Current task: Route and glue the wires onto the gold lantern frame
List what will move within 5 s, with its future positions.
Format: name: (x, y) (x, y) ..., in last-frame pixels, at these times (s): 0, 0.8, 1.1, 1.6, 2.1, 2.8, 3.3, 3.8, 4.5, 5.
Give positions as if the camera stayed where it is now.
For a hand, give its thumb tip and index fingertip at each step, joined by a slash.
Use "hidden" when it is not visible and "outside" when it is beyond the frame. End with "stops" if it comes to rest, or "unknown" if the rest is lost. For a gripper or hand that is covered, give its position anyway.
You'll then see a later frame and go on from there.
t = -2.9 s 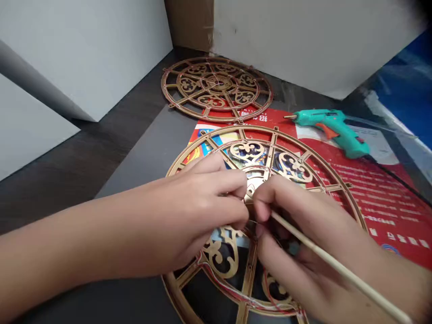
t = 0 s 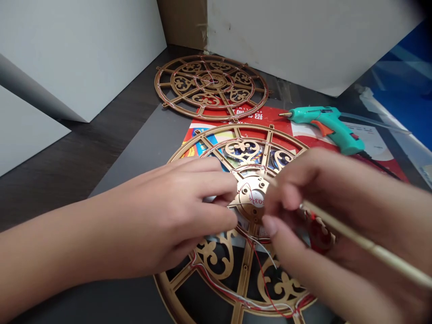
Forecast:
thin wooden stick: hidden (356, 229) (362, 229) (368, 233) (348, 232) (347, 229) (348, 223) (347, 221) (348, 222) (371, 244)
thin red and white wires: (248, 237) (250, 240) (250, 240) (249, 243) (249, 242) (251, 245) (252, 245) (252, 247) (254, 243) (254, 243)
left hand: (206, 212)/(222, 236) (200, 178)/(221, 192) (199, 188)/(208, 209) (197, 204)/(203, 225) (207, 200)/(205, 219) (215, 190)/(222, 211) (214, 190)/(219, 212) unknown

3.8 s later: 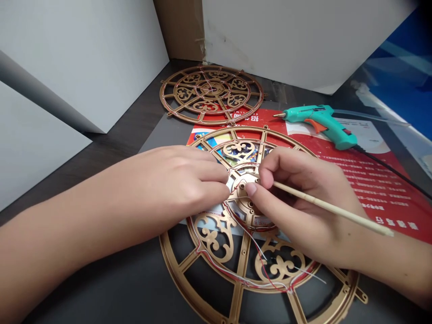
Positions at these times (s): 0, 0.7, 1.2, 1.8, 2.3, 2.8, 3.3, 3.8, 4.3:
thin wooden stick: (323, 204) (324, 205) (337, 220) (312, 198) (309, 194) (316, 190) (317, 188) (320, 187) (321, 185)
thin red and white wires: (246, 231) (248, 228) (247, 227) (248, 227) (246, 225) (250, 223) stops
right hand: (244, 196)/(265, 193) (247, 195)/(266, 194) (250, 195)/(271, 195) (260, 185)/(269, 181) (258, 180)/(266, 177) (261, 177)/(273, 173) (261, 179)/(275, 170) (262, 177)/(275, 168) (262, 176)/(277, 167)

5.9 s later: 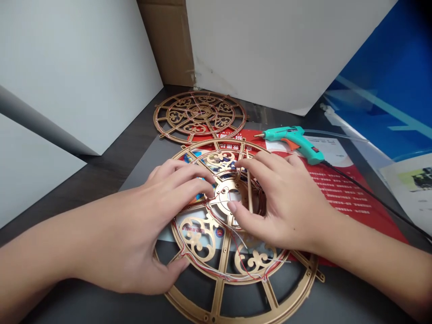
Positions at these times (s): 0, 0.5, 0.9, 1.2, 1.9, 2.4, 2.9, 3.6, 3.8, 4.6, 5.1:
thin wooden stick: (250, 191) (305, 185) stops
teal hot glue gun: (294, 138) (294, 138) (294, 138) (296, 137) (309, 110) (281, 138) (259, 172) (256, 173) (254, 174) (247, 175) (248, 175)
thin red and white wires: (229, 229) (232, 228) (232, 228) (230, 229) (232, 228) (239, 226) (241, 229) stops
left hand: (186, 247)/(217, 199) (188, 245)/(215, 206) (186, 246)/(214, 206) (187, 246)/(215, 207) (189, 245)/(209, 207) (201, 244)/(212, 203) (199, 226)/(209, 200) (204, 235)/(211, 205) stops
right hand: (232, 196)/(241, 180) (286, 152)/(289, 165) (312, 143)/(322, 154) (303, 150)/(313, 146) (310, 137)/(313, 140) (280, 158)/(302, 166) (266, 182)/(294, 187) (270, 183)/(294, 188) (270, 183)/(294, 188) (272, 183)/(291, 191) (273, 184)/(290, 190)

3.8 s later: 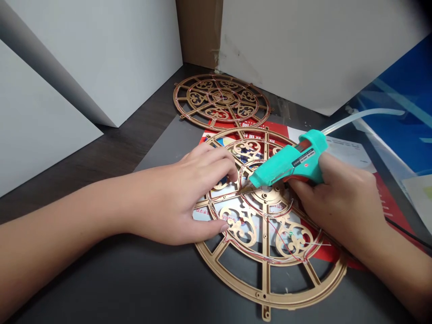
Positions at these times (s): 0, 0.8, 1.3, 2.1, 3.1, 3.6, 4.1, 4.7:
teal hot glue gun: (297, 162) (293, 161) (292, 162) (292, 161) (307, 156) (340, 126) (331, 127) (322, 132)
left hand: (225, 220)/(232, 192) (224, 221)/(235, 193) (225, 222)/(234, 193) (225, 221)/(235, 193) (224, 220)/(238, 173) (223, 220)/(240, 160) (222, 220)/(238, 164) (220, 219)/(239, 168)
right hand: (293, 177)/(322, 184) (296, 177)/(321, 186) (297, 178)/(318, 185) (295, 179)/(318, 186) (291, 174)/(316, 181) (326, 161)/(341, 162) (326, 146)/(333, 137) (323, 147)/(326, 138)

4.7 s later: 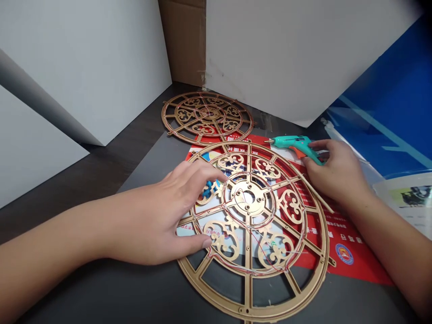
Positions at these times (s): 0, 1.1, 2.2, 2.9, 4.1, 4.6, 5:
thin wooden stick: (313, 189) (314, 159) (278, 196) (272, 209) (270, 217) (267, 241) (265, 257)
left hand: (206, 235)/(224, 183) (207, 239)/(224, 185) (194, 173)/(189, 157) unknown
right hand: (303, 158)/(306, 149) (313, 165)/(310, 158) (267, 195)/(250, 202) (262, 209)/(241, 211) (255, 215)/(239, 218) (252, 239)/(233, 241) (241, 249)/(229, 247)

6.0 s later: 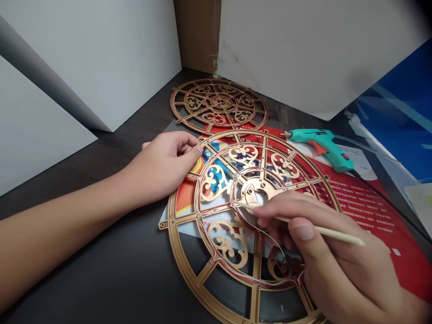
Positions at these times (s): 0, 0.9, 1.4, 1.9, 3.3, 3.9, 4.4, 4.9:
thin wooden stick: (300, 224) (285, 229) (292, 216) (282, 222) (281, 224) (282, 225) (282, 226) (281, 231)
left hand: (203, 149)/(200, 157) (205, 149)/(199, 157) (216, 163)/(196, 145) (230, 191)/(207, 150) (214, 160)/(223, 166) (209, 199)/(234, 209) (210, 200)/(228, 212) (214, 196)/(231, 209)
right hand: (279, 219)/(258, 218) (270, 229)/(252, 234) (275, 213)/(255, 216) (266, 221)/(250, 230) (261, 224)/(249, 230) (262, 227)/(251, 233) (260, 226)/(249, 231) (260, 229)/(250, 238)

